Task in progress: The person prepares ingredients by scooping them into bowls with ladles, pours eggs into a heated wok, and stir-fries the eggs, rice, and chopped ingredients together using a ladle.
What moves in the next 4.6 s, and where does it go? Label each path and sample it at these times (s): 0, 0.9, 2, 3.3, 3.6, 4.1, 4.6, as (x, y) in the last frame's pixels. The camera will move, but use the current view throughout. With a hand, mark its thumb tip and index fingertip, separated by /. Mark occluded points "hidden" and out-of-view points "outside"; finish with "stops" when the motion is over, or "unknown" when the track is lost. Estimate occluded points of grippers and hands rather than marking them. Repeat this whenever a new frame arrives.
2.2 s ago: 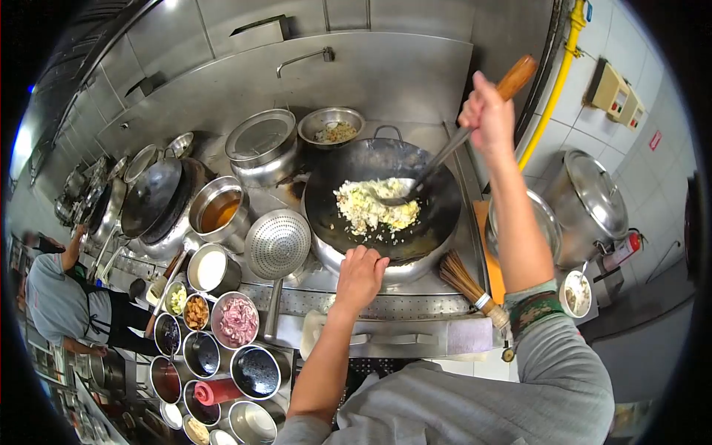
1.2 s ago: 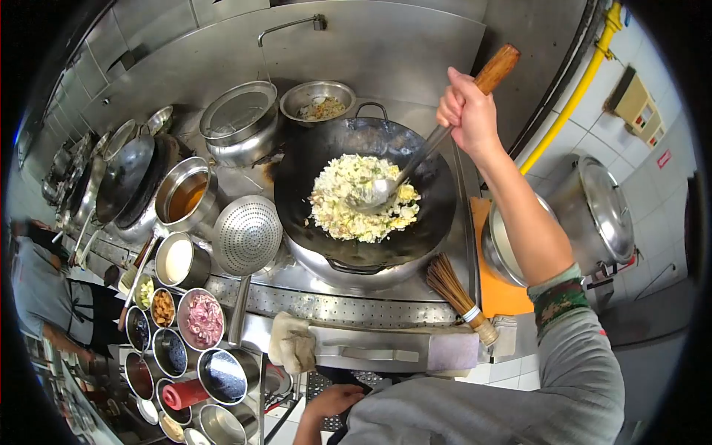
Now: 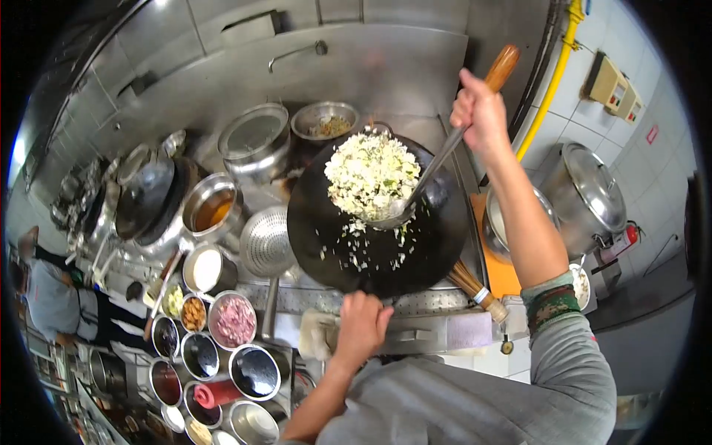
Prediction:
black wok: (378, 214) (376, 197) (376, 197) (376, 197) (376, 197) (376, 197) (378, 206)
metal ladle with wooden handle: (451, 145) (402, 133) (430, 142) (454, 179) (405, 166) (431, 143) (427, 156)
red squeeze bottle: (217, 394) (213, 393) (193, 383) (267, 267) (189, 368) (213, 388) (213, 388)
left hand: (389, 303)/(379, 301) (223, 383)/(195, 388) (198, 372)/(164, 373) (286, 251)/(261, 234) (199, 359)/(168, 356) (240, 350)/(202, 353) (392, 275)/(383, 275)
right hand: (460, 69)/(475, 98) (405, 69)/(419, 90) (448, 80)/(457, 103) (476, 119)/(481, 145) (425, 95)/(436, 117) (437, 89)/(445, 108) (427, 74)/(438, 90)

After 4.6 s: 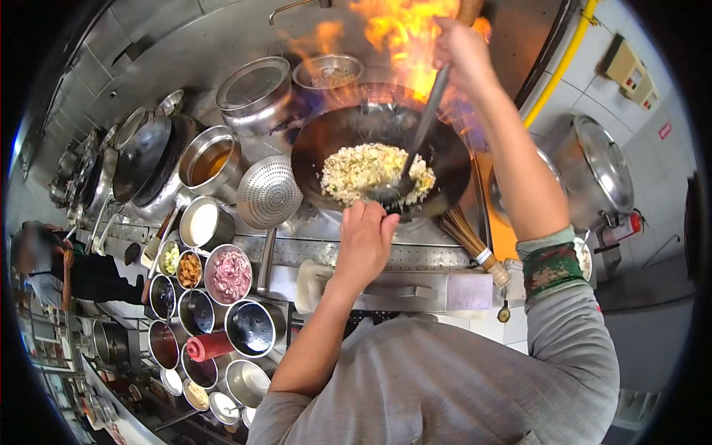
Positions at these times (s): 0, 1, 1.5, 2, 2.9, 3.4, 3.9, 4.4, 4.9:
black wok: (380, 156) (380, 145) (380, 162) (384, 148) (379, 148) (387, 175) (384, 154) (377, 145) (389, 146)
metal ladle with wooden handle: (434, 100) (431, 100) (450, 92) (430, 96) (425, 87) (466, 93) (462, 81) (422, 88) (437, 97)
left hand: (394, 223)/(384, 223) (381, 209)/(374, 197) (400, 230)/(386, 227) (393, 223)/(382, 221) (395, 221)/(384, 210) (395, 273)/(385, 270) (383, 234)/(373, 232) (383, 210)/(374, 207) (387, 251)/(378, 245)
right hand: (436, 18)/(448, 35) (443, 38)/(453, 62) (448, 15)/(460, 32) (426, 21)/(434, 42) (438, 24)/(451, 45) (476, 20)/(485, 41) (469, 4)/(482, 30) (435, 32)/(441, 50) (453, 12)/(465, 35)

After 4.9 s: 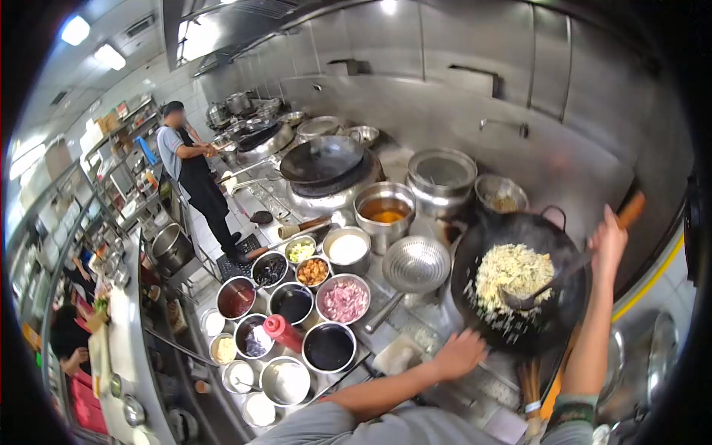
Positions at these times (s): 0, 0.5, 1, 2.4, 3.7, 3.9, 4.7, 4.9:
metal ladle with wooden handle: (576, 265) (580, 263) (575, 263) (596, 252) (567, 256) (588, 254) (581, 247) (578, 256)
left hand: (482, 359)/(479, 350) (476, 360)/(471, 355) (500, 331)/(500, 320) (499, 332)/(495, 327) (495, 337)/(490, 333) (483, 352)/(481, 348) (500, 334)/(496, 330) (504, 334)/(500, 330)
right hand: (611, 204)/(611, 225) (610, 209)/(609, 227) (603, 226)/(599, 248) (622, 204)/(620, 226) (591, 205)/(591, 220) (614, 204)/(614, 225) (604, 197)/(605, 216) (598, 204)/(598, 218)

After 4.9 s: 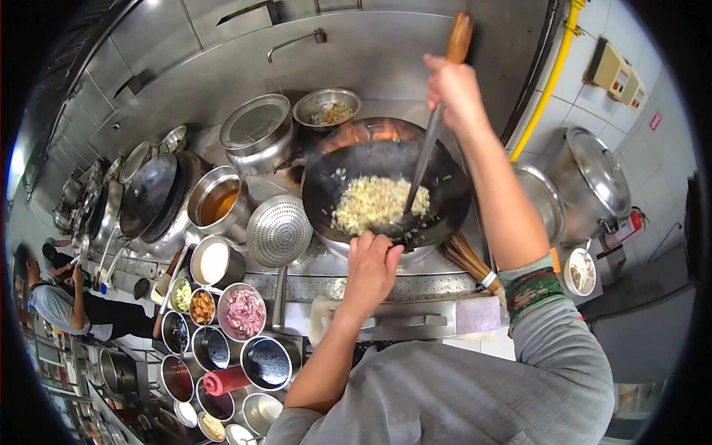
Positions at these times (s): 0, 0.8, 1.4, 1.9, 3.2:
black wok: (386, 185) (378, 190) (386, 180) (386, 209) (386, 184)
metal ladle with wooden handle: (433, 128) (461, 130) (424, 129) (460, 134) (424, 127)
left hand: (398, 255)/(390, 254) (391, 256)/(381, 255) (397, 249)/(387, 247) (400, 297)/(391, 294) (403, 263)/(391, 253)
right hand: (427, 60)/(435, 74) (471, 55)/(484, 81) (437, 70)/(445, 87) (469, 61)/(478, 83) (430, 60)/(441, 78)

